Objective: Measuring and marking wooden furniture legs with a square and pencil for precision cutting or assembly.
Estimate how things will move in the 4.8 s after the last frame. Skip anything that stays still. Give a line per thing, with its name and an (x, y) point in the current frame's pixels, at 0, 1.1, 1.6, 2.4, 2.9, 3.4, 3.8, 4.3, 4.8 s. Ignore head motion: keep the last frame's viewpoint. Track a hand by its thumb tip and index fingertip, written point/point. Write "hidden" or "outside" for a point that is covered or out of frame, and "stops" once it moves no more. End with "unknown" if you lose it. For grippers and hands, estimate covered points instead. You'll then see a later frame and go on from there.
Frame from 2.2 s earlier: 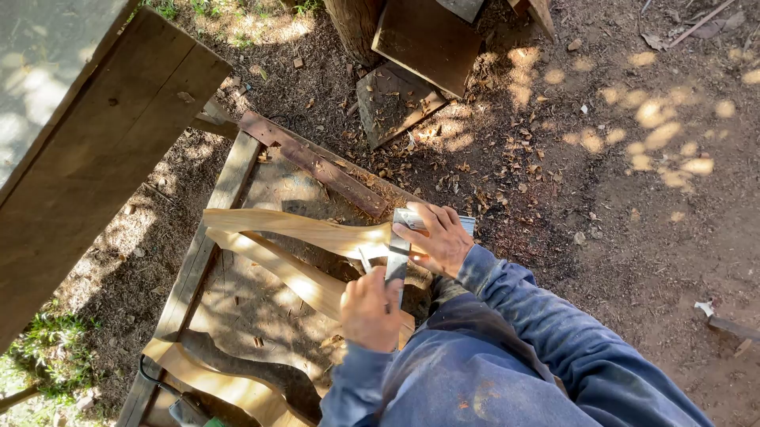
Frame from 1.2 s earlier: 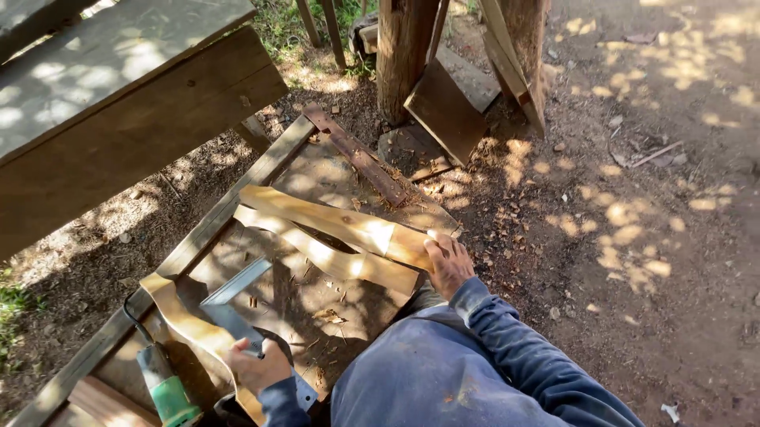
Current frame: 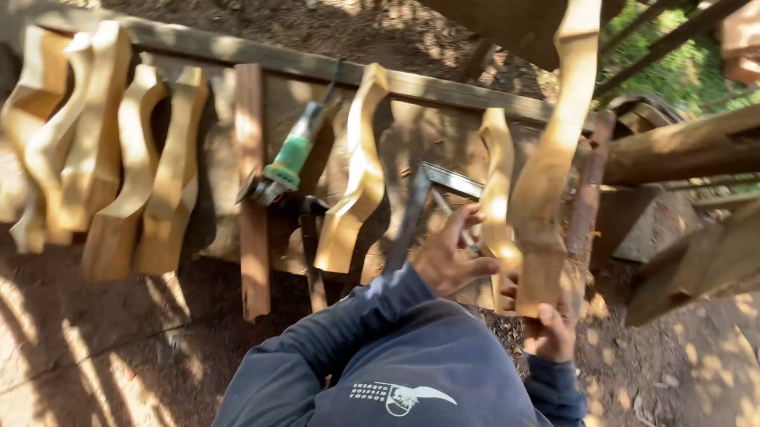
pencil: (449, 216) hidden (131, 180) hidden hidden (474, 202) (455, 225) (459, 227) (459, 231)
curved wooden leg: (552, 160) (337, 160) (321, 161) stops
curved wooden leg with white patch: (496, 202) (532, 202) (535, 211) (512, 217) (512, 214) (512, 211) (502, 222) (501, 217) (499, 210)
curved wooden leg: (176, 172) (176, 172) (184, 145) (400, 112) (566, 203) (592, 238) (571, 237) (573, 231) (577, 221)
left hand: (496, 264)/(478, 209) (336, 218)/(302, 189) (203, 179)/(161, 173) (339, 145)/(329, 141) (493, 198)/(490, 206) (501, 233)/(490, 221) (490, 261)/(473, 243) (495, 260)/(474, 246) (493, 263)/(472, 250)
right hand: (544, 308)/(535, 271) (513, 288)/(529, 274) (521, 291)/(535, 284) (508, 294)/(518, 278) (538, 307)/(535, 276) (543, 317)/(563, 299) (520, 309)/(555, 295) (529, 282)/(529, 266) (516, 286)/(524, 265)

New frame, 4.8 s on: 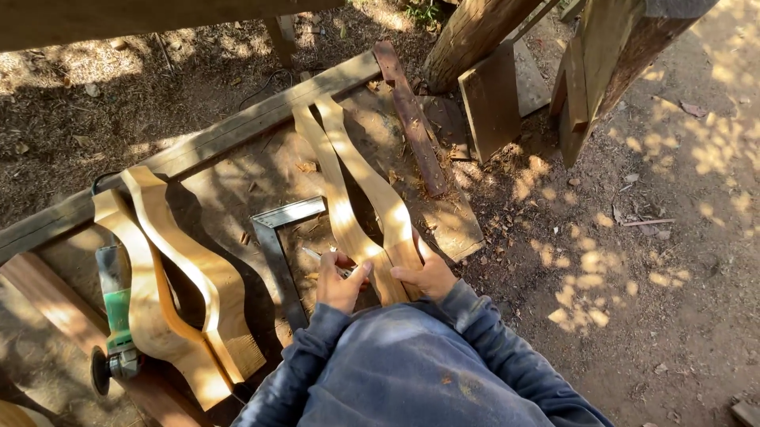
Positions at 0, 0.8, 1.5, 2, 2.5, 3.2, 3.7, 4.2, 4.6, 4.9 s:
metal try square: (267, 232) (267, 232) (267, 232) (267, 232) (267, 232) (267, 232) (298, 227) (277, 219) (265, 229) (316, 280)
pencil: (321, 260) (308, 243) (356, 249) (373, 248) (372, 247) (304, 225) (280, 220) (271, 209) (306, 226) (334, 239)
curved wooden leg: (380, 196) (379, 195) (380, 199) (377, 196) (376, 197) (381, 196) (392, 204) (402, 194) (405, 195) (416, 199)
left hand: (368, 263)/(348, 261) (313, 238)/(322, 231) (376, 255)/(380, 250) (388, 261)/(386, 255) (386, 260)/(386, 254) (315, 218)/(315, 216) (290, 220)/(271, 221) (293, 207)/(249, 228) (283, 215)/(256, 232) (325, 273)/(284, 258)
right hand: (393, 273)/(398, 238) (411, 279)/(395, 274) (399, 283)/(401, 257) (398, 283)/(403, 256) (398, 284)/(405, 257) (395, 276)/(403, 253) (409, 264)/(409, 256) (411, 254)/(406, 257) (423, 269)/(415, 263) (430, 260)/(422, 265)

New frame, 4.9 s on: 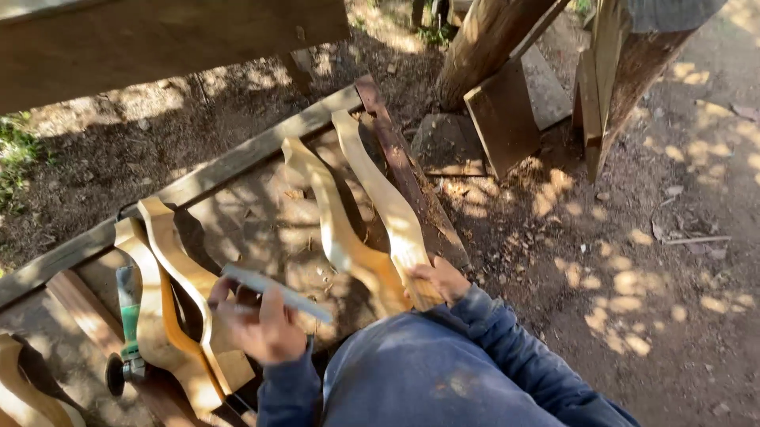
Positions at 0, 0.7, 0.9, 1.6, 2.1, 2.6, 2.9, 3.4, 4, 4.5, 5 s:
metal try square: (264, 291) (399, 256) (395, 250) (385, 246) (399, 246) (403, 237) (400, 239) (390, 253) (279, 220) (398, 232) (407, 250)
pencil: (318, 249) (382, 284) (381, 282) (380, 280) (353, 251) (377, 240) (366, 237) (364, 278) (325, 285) (414, 264) (372, 270)
curved wooden leg: (389, 211) (384, 199) (382, 196) (374, 188) (377, 197) (376, 193) (376, 192) (377, 197) (379, 199) (383, 190) (372, 205)
left hand: (271, 285)/(238, 269) (390, 290)/(384, 277) (393, 293)/(387, 279) (392, 291)/(387, 276) (365, 248)/(371, 247) (392, 238)/(396, 240) (385, 237)/(384, 238) (379, 278)/(377, 276) (328, 297)/(314, 289) (419, 265)/(406, 250) (374, 275)/(373, 249)
right hand: (412, 271)/(407, 276) (413, 272)/(410, 268) (413, 269)/(408, 265) (406, 261)/(398, 262) (405, 266)/(401, 264) (404, 261)/(392, 256) (403, 260)/(394, 259) (407, 265)/(399, 264) (407, 257)/(391, 265) (438, 248)/(405, 261) (445, 244)/(404, 262)

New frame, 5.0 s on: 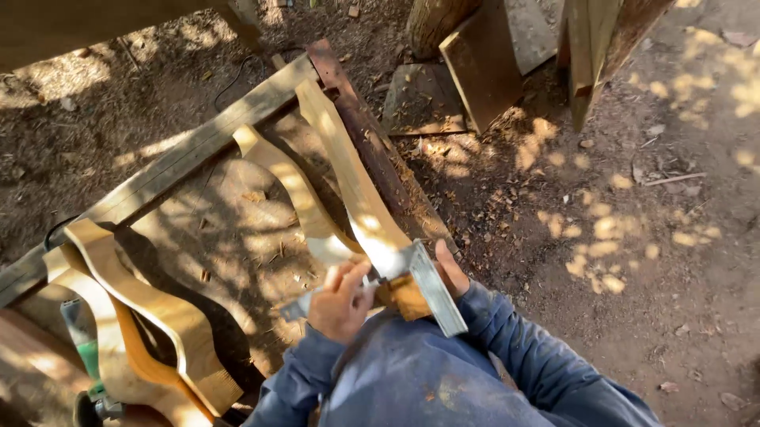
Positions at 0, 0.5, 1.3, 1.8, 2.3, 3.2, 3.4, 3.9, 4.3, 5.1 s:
metal try square: (404, 263) (396, 263) (394, 265) (399, 264) (400, 263) (234, 265) (224, 277) (234, 262) stops
pencil: (366, 285) (364, 280) (317, 268) (351, 257) (330, 262) (261, 309) hidden hidden hidden outside
curved wooden leg with white patch: (310, 213) (310, 213) (310, 213) (310, 213) (310, 213) (310, 213) (310, 213) (310, 213) (333, 220) (363, 183)
curved wooden leg: (360, 199) (356, 193) (351, 191) (353, 187) (358, 184) (369, 197) (357, 200) (163, 243) (50, 346) (93, 356)
left hand: (369, 288)/(365, 262) (367, 290)/(365, 266) (332, 272)/(337, 268) (370, 253)/(371, 246) (344, 256)/(349, 250) (268, 292)/(256, 301) (264, 317)/(260, 308) (286, 362)/(262, 326) (148, 388)/(133, 398) (186, 400)/(148, 416)
right hand: (441, 242)/(397, 259) (434, 264)/(389, 281) (430, 267)/(389, 277) (435, 268)/(396, 280) (439, 266)/(410, 293) (401, 307)/(396, 262) (396, 321)/(393, 273) (302, 349)/(296, 316) (368, 292)/(362, 253) (419, 256)/(445, 236)

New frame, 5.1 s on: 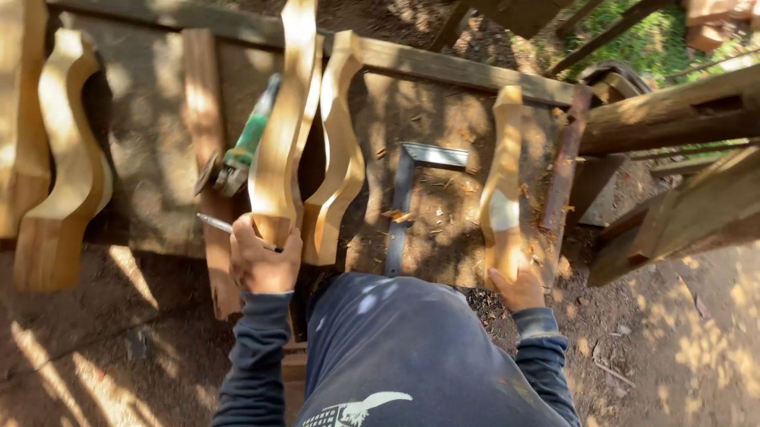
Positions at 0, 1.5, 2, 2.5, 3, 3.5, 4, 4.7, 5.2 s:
pencil: (226, 227) outside hidden hidden hidden (458, 258) (436, 252) (449, 205) (456, 197)
curved wooden leg with white patch: (502, 190) (512, 172) (507, 182) (503, 179) (501, 179) (501, 179) (501, 179) (517, 179) (524, 174)
curved wooden leg: (283, 125) (263, 124) stops
curved wooden leg with pale patch: (69, 166) (78, 163) (92, 195) (313, 202) (617, 212) (564, 225) (541, 210) (532, 195) (533, 189)
left hand: (293, 227)/(254, 213) (107, 232)/(23, 230) (102, 230)/(82, 227) unknown
right hand: (492, 270)/(510, 271) (498, 264)/(515, 260) (490, 274)/(510, 267) (485, 267)/(508, 253) (533, 279)/(548, 242) (529, 300)/(543, 269) (522, 264)/(502, 244) (516, 244)/(507, 228) (511, 242)/(502, 237)

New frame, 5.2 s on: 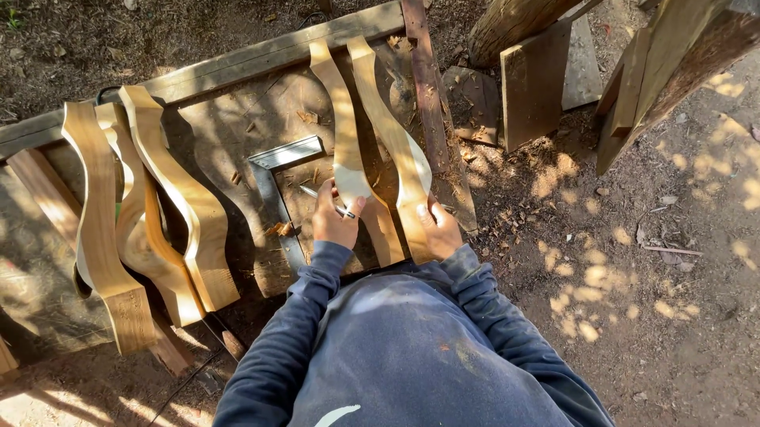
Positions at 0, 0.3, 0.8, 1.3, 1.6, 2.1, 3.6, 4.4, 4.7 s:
pencil: (325, 200) (324, 199) (331, 204) (323, 196) (323, 195) (309, 170) (319, 155) hidden hidden
left hand: (362, 198)/(336, 179) (355, 195)/(339, 179) (351, 194)/(343, 182) (345, 192)/(337, 178) (345, 193)/(336, 178) (354, 177)/(326, 160) (361, 167)/(349, 163) stops
right hand: (419, 209)/(420, 204) (417, 211)/(419, 211) (421, 221)/(429, 200) (399, 268)/(424, 217) (403, 264)/(428, 225) (434, 248)/(438, 224) (403, 250)/(411, 232) (395, 250)/(406, 218) (395, 250)/(406, 222)

